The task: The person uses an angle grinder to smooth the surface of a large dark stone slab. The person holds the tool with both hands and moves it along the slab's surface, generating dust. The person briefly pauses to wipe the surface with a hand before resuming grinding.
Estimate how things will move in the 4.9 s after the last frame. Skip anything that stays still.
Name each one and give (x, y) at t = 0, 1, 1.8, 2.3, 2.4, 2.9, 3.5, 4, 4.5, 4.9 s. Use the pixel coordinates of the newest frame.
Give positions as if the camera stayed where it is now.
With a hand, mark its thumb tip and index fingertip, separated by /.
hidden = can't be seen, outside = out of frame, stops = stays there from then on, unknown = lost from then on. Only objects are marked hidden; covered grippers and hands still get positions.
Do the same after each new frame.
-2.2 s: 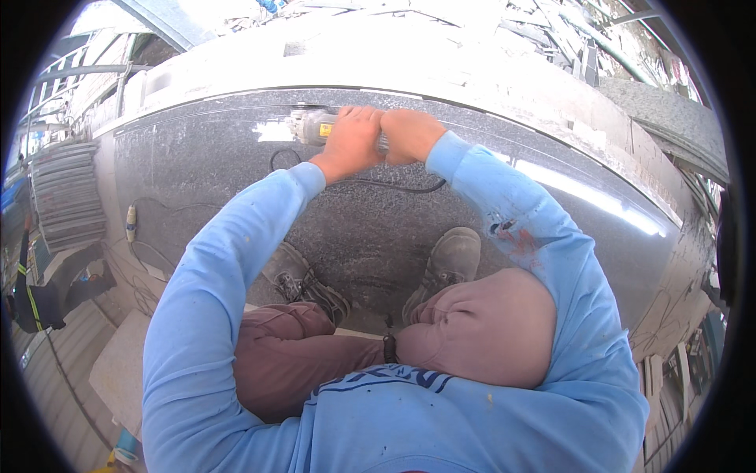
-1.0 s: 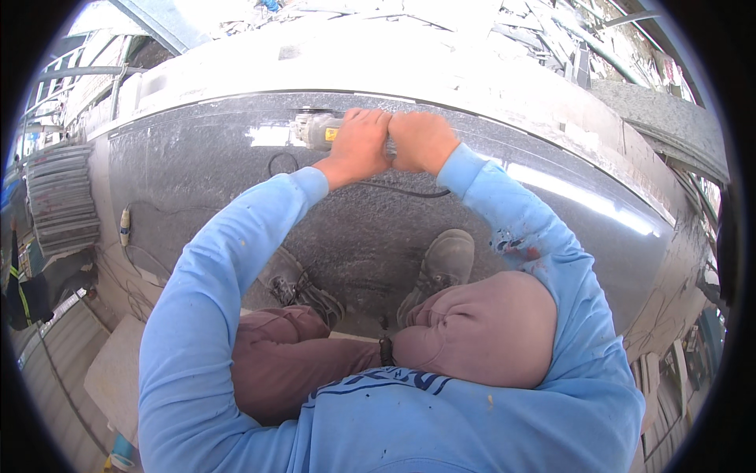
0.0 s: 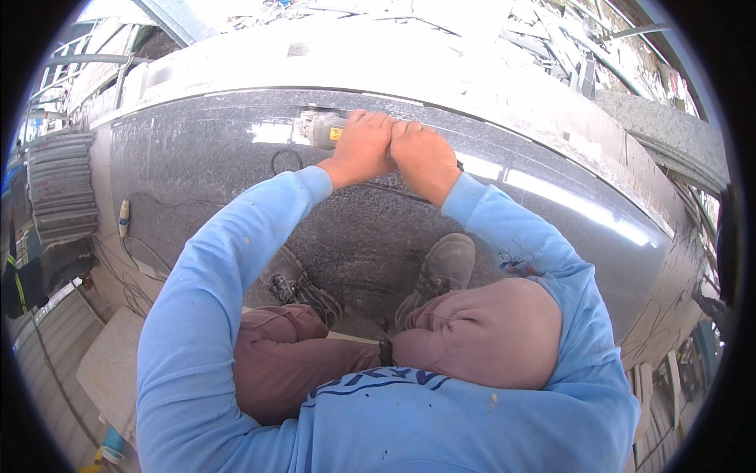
grey corded angle grinder with yellow label: (339, 132) (336, 132) (330, 130) (337, 132) (332, 131) (346, 135) (343, 134) (334, 131) (354, 137) (335, 131)
right hand: (410, 151)/(405, 137) (404, 149)/(402, 134) (399, 149)/(396, 131) (406, 149)/(402, 134) (401, 148)/(398, 132) (417, 155)/(416, 137) (416, 152)/(412, 136) (405, 146)/(402, 132) (424, 156)/(423, 140) (408, 148)/(403, 132)

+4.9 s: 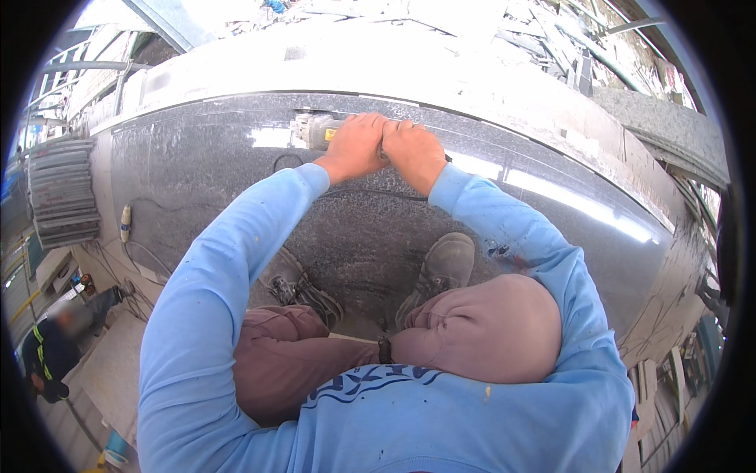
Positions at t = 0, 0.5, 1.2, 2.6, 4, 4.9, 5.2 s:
grey corded angle grinder with yellow label: (333, 134) (347, 137) (355, 138) (357, 137) (351, 133) (350, 132) (368, 137)
left hand: (390, 156)/(391, 129) (402, 161)/(401, 136) (408, 163)/(410, 138) (408, 162)/(411, 135) (401, 157)/(405, 132) (400, 157)/(403, 130) (418, 162)/(422, 137)
right hand: (406, 149)/(400, 133) (419, 153)/(415, 138) (430, 155)/(424, 141) (432, 154)/(427, 141) (421, 145)/(417, 134) (420, 146)/(416, 134) (442, 155)/(438, 141)

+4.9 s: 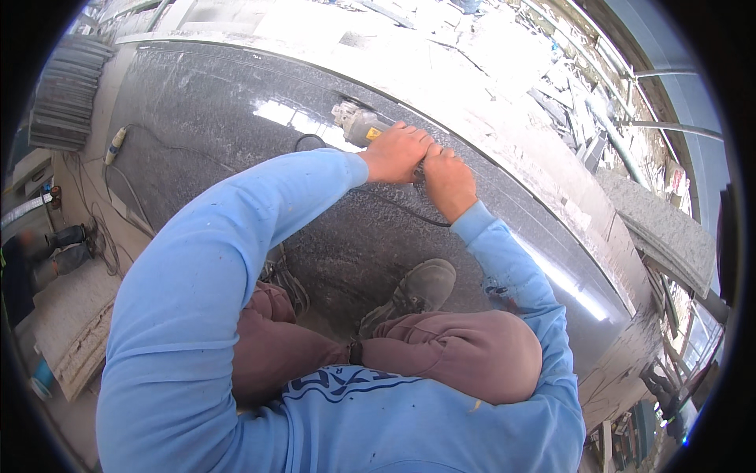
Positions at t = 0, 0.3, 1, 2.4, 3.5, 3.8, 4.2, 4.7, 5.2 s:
grey corded angle grinder with yellow label: (377, 134) (392, 144) (383, 138) (381, 135) (400, 146) (395, 145) (388, 141) (390, 144) (403, 150)
left hand: (415, 174)/(426, 150) (429, 184)/(442, 162) (422, 178)/(434, 156) (420, 174)/(430, 152) (436, 187)/(447, 164) (432, 186)/(444, 163) (427, 180)/(438, 159) (429, 184)/(440, 161) (439, 190)/(450, 168)
right hand: (436, 170)/(437, 158) (454, 185)/(455, 171) (443, 179)/(444, 163) (439, 172)/(441, 161) (460, 186)/(461, 175) (456, 183)/(456, 172) (447, 179)/(449, 167) (452, 182)/(452, 170) (463, 189)/(463, 177)

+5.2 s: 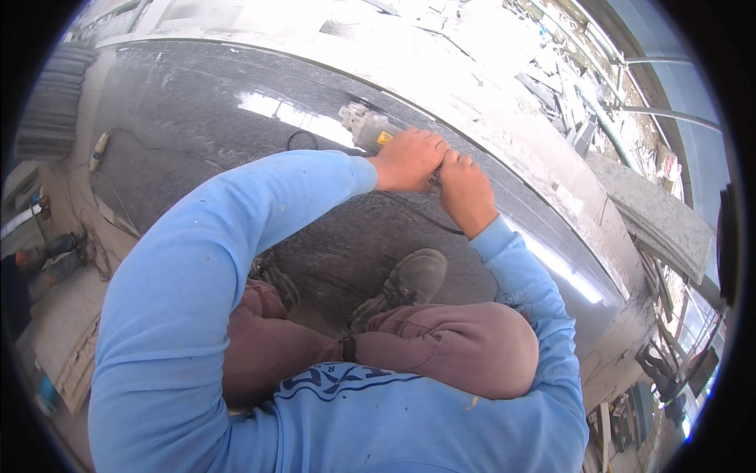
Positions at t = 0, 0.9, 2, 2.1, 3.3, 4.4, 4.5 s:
grey corded angle grinder with yellow label: (387, 138) (385, 138) (372, 131) (371, 130) (390, 140) (375, 132) (377, 134)
right hand: (450, 177)/(451, 164) (450, 178)/(450, 165) (435, 168)/(436, 157) (436, 168)/(436, 156) (454, 180)/(455, 166) (441, 169)/(440, 155) (443, 171)/(443, 157)

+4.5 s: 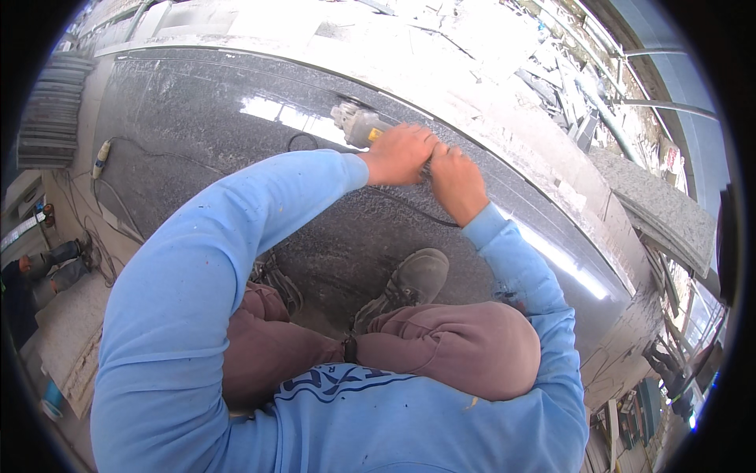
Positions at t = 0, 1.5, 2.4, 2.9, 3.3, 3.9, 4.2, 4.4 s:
grey corded angle grinder with yellow label: (378, 135) (379, 133) (382, 135) (394, 143) (387, 139) (385, 138) (398, 145) (402, 147)
left hand: (422, 173)/(432, 149) (423, 171)/(433, 149) (424, 174)/(435, 151) (439, 181)/(448, 160) (432, 177)/(438, 155) (431, 177)/(438, 154) (441, 184)/(450, 162) (444, 188)/(453, 166)
right hand: (445, 171)/(444, 157) (445, 168)/(444, 156) (446, 168)/(447, 159) (461, 178)/(460, 167) (451, 173)/(451, 161) (448, 173)/(451, 161) (462, 184)/(463, 170) (467, 186)/(469, 173)

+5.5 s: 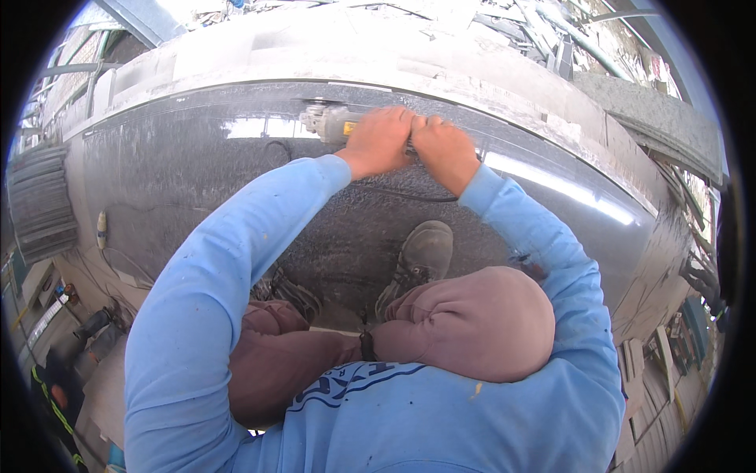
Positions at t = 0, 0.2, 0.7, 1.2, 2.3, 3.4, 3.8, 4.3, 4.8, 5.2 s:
grey corded angle grinder with yellow label: (352, 128) (345, 126) (363, 130) (364, 129) (368, 130) (358, 124) (389, 127) (372, 123) (380, 127) (363, 123)
left hand: (411, 152)/(411, 127) (404, 150)/(404, 125) (420, 157)/(421, 132) (419, 155)/(421, 130) (425, 157)/(425, 132) (413, 146)/(420, 123) (437, 155)/(441, 133) (419, 131)/(419, 121) (431, 136)/(432, 129) (410, 133)/(413, 123)
right hand: (428, 140)/(427, 130) (422, 140)/(420, 127) (439, 145)/(439, 134) (442, 146)/(439, 134) (446, 147)/(443, 136) (436, 139)/(428, 129) (462, 149)/(455, 135) (444, 142)/(437, 126) (454, 144)/(446, 132) (438, 143)/(432, 128)

